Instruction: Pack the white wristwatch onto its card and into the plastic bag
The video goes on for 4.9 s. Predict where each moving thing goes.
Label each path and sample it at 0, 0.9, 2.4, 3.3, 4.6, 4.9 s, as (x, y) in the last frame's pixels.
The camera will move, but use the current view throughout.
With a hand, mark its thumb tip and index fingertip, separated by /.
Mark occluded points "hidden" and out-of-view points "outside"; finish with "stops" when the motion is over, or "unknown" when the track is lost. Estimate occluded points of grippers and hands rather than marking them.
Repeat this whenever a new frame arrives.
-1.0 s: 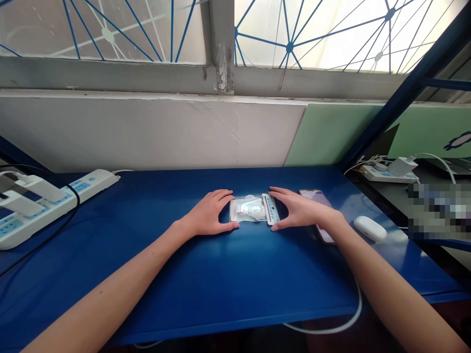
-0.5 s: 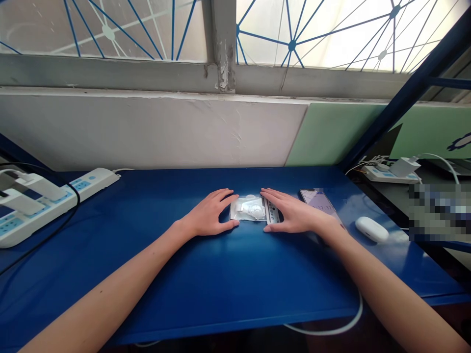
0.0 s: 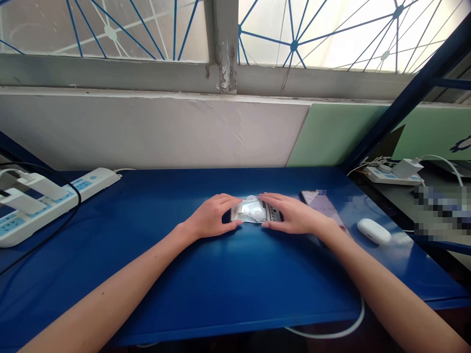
right hand: (265, 227)/(258, 198) (266, 232)/(260, 196) (269, 229)/(265, 193) (268, 227)/(263, 196) (265, 212)/(259, 198) (261, 227)/(256, 197)

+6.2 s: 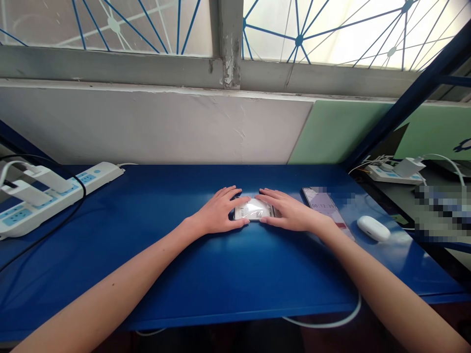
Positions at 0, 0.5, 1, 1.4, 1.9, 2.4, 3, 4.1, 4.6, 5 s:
clear plastic bag with white header card: (257, 208) (256, 208) (256, 207) (256, 208) (254, 208) (254, 209) (251, 210) (253, 209) (249, 206) (246, 208)
left hand: (248, 222)/(251, 199) (247, 222)/(248, 197) (247, 221)/(244, 196) (245, 222)/(249, 196) (241, 220)/(247, 199) (248, 220)/(249, 197) (246, 220)/(249, 198) (248, 221)/(252, 197) (241, 216)/(246, 196) (249, 221)/(243, 193)
right hand: (262, 222)/(256, 197) (262, 222)/(256, 197) (262, 222)/(257, 196) (262, 222)/(257, 196) (261, 220)/(258, 194) (260, 220)/(255, 196) (263, 208)/(257, 202) (268, 204)/(257, 202) (264, 205)/(257, 200) (257, 213)/(254, 205)

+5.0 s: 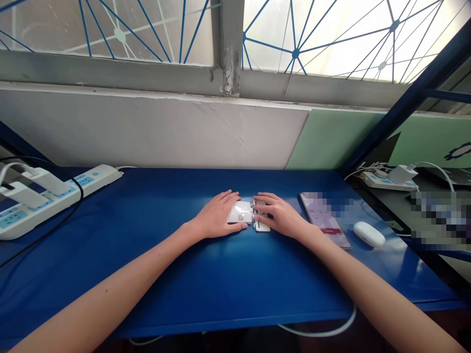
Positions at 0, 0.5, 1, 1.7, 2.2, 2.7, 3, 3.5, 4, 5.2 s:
white wristwatch: hidden hidden hidden hidden hidden hidden (255, 207) (262, 207) (263, 207) (269, 191)
right hand: (255, 218)/(252, 209) (254, 218)/(248, 206) (254, 217)/(249, 211) (256, 214)/(250, 210) (255, 217)/(249, 205) (253, 214)/(248, 209) (257, 212)/(252, 207) (267, 209)/(260, 205) (264, 216)/(257, 199) (276, 193)/(268, 186)

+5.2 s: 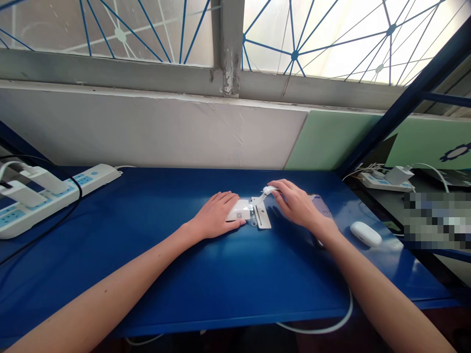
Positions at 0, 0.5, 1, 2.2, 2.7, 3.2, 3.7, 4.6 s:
white wristwatch: (268, 191) (276, 195) (275, 194) (257, 192) (254, 200) stops
left hand: (245, 221)/(243, 199) (245, 222)/(242, 200) (245, 222)/(243, 201) (250, 217)/(252, 212) (259, 211)/(271, 219) (256, 211)/(269, 218) (255, 214)/(269, 223) (255, 213)/(267, 227)
right hand: (274, 193)/(267, 186) (265, 196)/(264, 197) (273, 186)/(262, 187) (260, 177)/(246, 174) (257, 178)/(244, 174) (254, 182)/(239, 179) (253, 184)/(236, 183) (252, 184)/(237, 183)

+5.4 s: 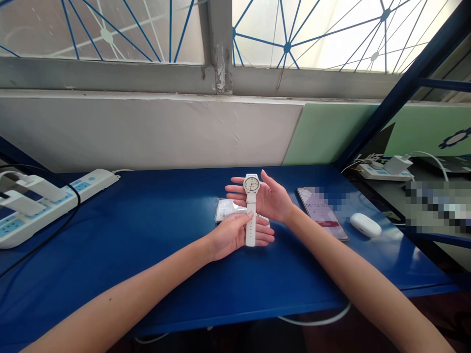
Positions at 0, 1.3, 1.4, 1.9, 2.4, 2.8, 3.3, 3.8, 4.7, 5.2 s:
white wristwatch: (252, 197) (251, 193) (251, 193) (251, 195) (251, 193) (259, 186) (258, 186) (254, 191) stops
left hand: (256, 213)/(269, 223) (252, 209)/(265, 220) (253, 209)/(267, 222) (253, 210)/(268, 223) (250, 205)/(270, 214) (261, 194)/(284, 210) (253, 196)/(268, 203) (256, 203)/(268, 208) (263, 210)/(273, 214) (263, 216)/(274, 216)
right hand: (259, 171)/(233, 180) (262, 169)/(236, 178) (264, 169)/(235, 177) (258, 178)/(233, 179) (256, 178)/(238, 178) (264, 169)/(246, 169) (265, 167)/(250, 168) (259, 170)/(252, 171) (256, 176)/(245, 173) (258, 175)/(243, 175)

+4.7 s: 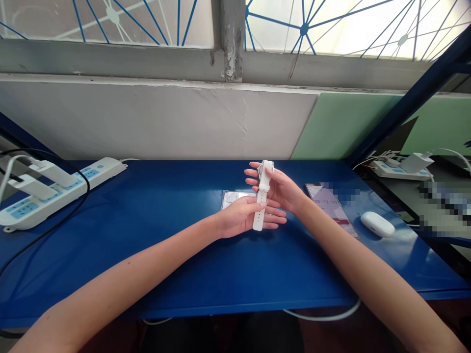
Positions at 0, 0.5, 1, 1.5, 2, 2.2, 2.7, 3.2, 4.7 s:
white wristwatch: (264, 183) (263, 184) (263, 186) (264, 186) (262, 182) (261, 181) (265, 179) (265, 180) (257, 192)
left hand: (270, 203)/(281, 207) (270, 209)/(282, 210) (271, 210)/(284, 213) (273, 211)/(282, 209) (266, 198)/(281, 205) (266, 198)/(280, 205) (266, 198)/(279, 207) (261, 193)/(278, 203) (273, 206)/(281, 206)
right hand: (264, 168)/(253, 164) (267, 167)/(251, 166) (272, 163)/(249, 166) (272, 161)/(249, 165) (274, 160)/(250, 164) (266, 166)/(248, 166) (271, 162)/(253, 162) (275, 160)/(259, 161) (257, 178)/(245, 180)

